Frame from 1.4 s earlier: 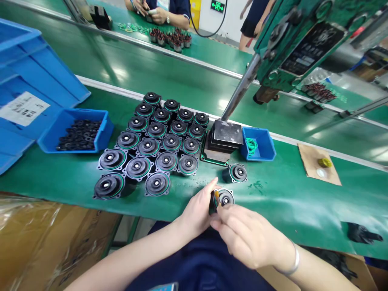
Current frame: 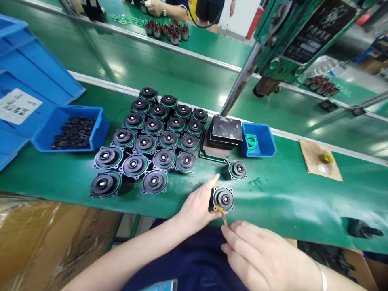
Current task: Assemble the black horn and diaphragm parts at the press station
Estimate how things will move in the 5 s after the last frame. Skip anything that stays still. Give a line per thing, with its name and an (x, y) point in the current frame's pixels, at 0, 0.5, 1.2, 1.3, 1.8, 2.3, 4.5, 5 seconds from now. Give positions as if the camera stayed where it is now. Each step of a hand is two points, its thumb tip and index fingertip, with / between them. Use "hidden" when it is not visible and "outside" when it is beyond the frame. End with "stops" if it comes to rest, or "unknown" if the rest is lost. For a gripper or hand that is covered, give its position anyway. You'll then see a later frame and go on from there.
small wooden-handled brush: (224, 217) (255, 176) (293, 179) (284, 181) (255, 183) (272, 203) (306, 152) (306, 152)
round black housing with green ring: (223, 199) (205, 196) (183, 183) stops
round black housing with green ring: (237, 170) (237, 170) (237, 184) (236, 196) (234, 199) (233, 200) hidden hidden
left hand: (224, 212)/(219, 175) (199, 203)/(213, 180) (238, 196)/(237, 162) (238, 208)/(235, 171) (237, 213)/(231, 176) (238, 212)/(233, 178) unknown
right hand: (232, 252)/(230, 253) (268, 199)/(254, 193) (301, 179)/(308, 177) (293, 180)/(298, 178) (259, 184)/(257, 183) (267, 207)/(266, 207) (341, 167)/(349, 164) (378, 199)/(378, 193)

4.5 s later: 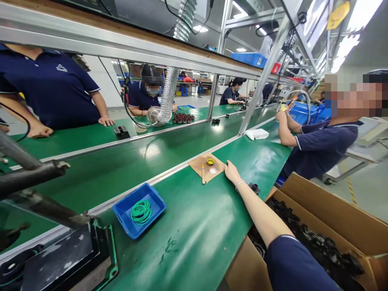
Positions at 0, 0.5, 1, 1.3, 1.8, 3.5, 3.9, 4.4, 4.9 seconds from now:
cardboard box of black covers: (318, 238) (318, 238) (331, 273) (322, 272) outside (350, 286) (339, 276) (336, 269) (329, 268)
right hand: (219, 164)/(221, 159) (238, 174)/(237, 169) (263, 276)/(264, 272) (268, 274)/(271, 273) outside outside outside outside (338, 281)/(348, 290)

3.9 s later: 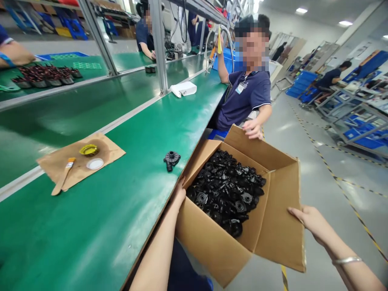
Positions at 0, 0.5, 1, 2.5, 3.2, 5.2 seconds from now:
bunch of black horn covers: hidden hidden hidden (223, 198) (234, 189) (32, 252)
left hand: (189, 180)/(187, 176) (190, 194)/(190, 181) (226, 208)/(215, 182) (230, 209)/(223, 194) (245, 203)/(239, 184) (82, 281)/(75, 261)
right hand: (287, 209)/(288, 215) (279, 209)/(283, 200) (244, 195)/(249, 196) (228, 193)/(228, 193) (245, 184)/(243, 183) unknown

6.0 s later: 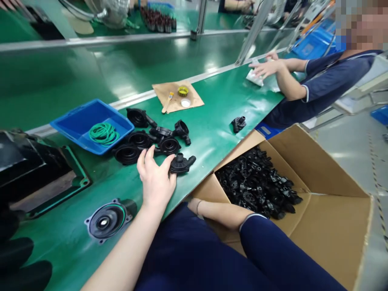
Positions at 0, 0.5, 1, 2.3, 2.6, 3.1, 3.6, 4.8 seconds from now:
bunch of black horn covers: hidden hidden hidden (275, 182) (285, 150) (190, 125) (187, 131) (181, 132)
left hand: (172, 167)/(175, 158) (175, 183)/(179, 149) (252, 189)/(253, 165) (282, 182)/(281, 170) (293, 165)/(295, 142) (192, 150)/(190, 126) (188, 162)/(195, 141) (125, 220)/(85, 199)

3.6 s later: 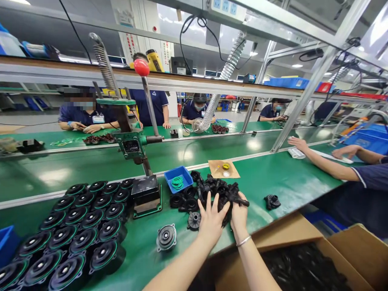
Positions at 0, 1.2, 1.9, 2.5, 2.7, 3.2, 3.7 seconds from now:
round black housing with green ring: (166, 237) (166, 237) (156, 244) (145, 243) stops
black horn cover with spout: (272, 202) (267, 202) (181, 247) (162, 239) stops
bunch of black horn covers: (224, 194) (208, 194) stops
left hand: (221, 221)/(229, 203) (171, 246)/(163, 217) (160, 257)/(152, 231) (160, 257)/(155, 229) stops
right hand: (234, 197)/(234, 192) (262, 192)/(266, 196) (171, 251)/(167, 243) (152, 241)/(148, 232) stops

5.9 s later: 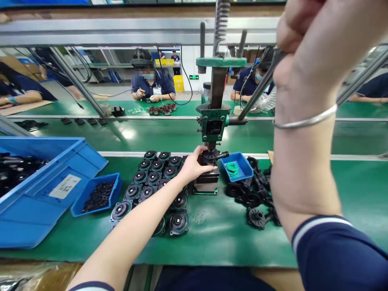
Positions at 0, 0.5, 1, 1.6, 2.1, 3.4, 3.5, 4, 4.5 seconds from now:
round black housing with green ring: (178, 221) (178, 221) (178, 221) (178, 221) (178, 221) (208, 229) stops
round black housing with green ring: (206, 161) (206, 158) (209, 160) (360, 218) hidden hidden hidden hidden hidden
black horn cover with spout: (213, 155) (212, 153) (214, 155) (386, 219) hidden hidden hidden hidden hidden
black horn cover with spout: (257, 217) (257, 217) (257, 217) (257, 217) (257, 217) (222, 226) stops
left hand: (216, 167)/(208, 150) (217, 166)/(207, 150) (217, 170)/(208, 153) (271, 258)/(272, 218) (181, 225)/(177, 200) (224, 243)/(217, 215) stops

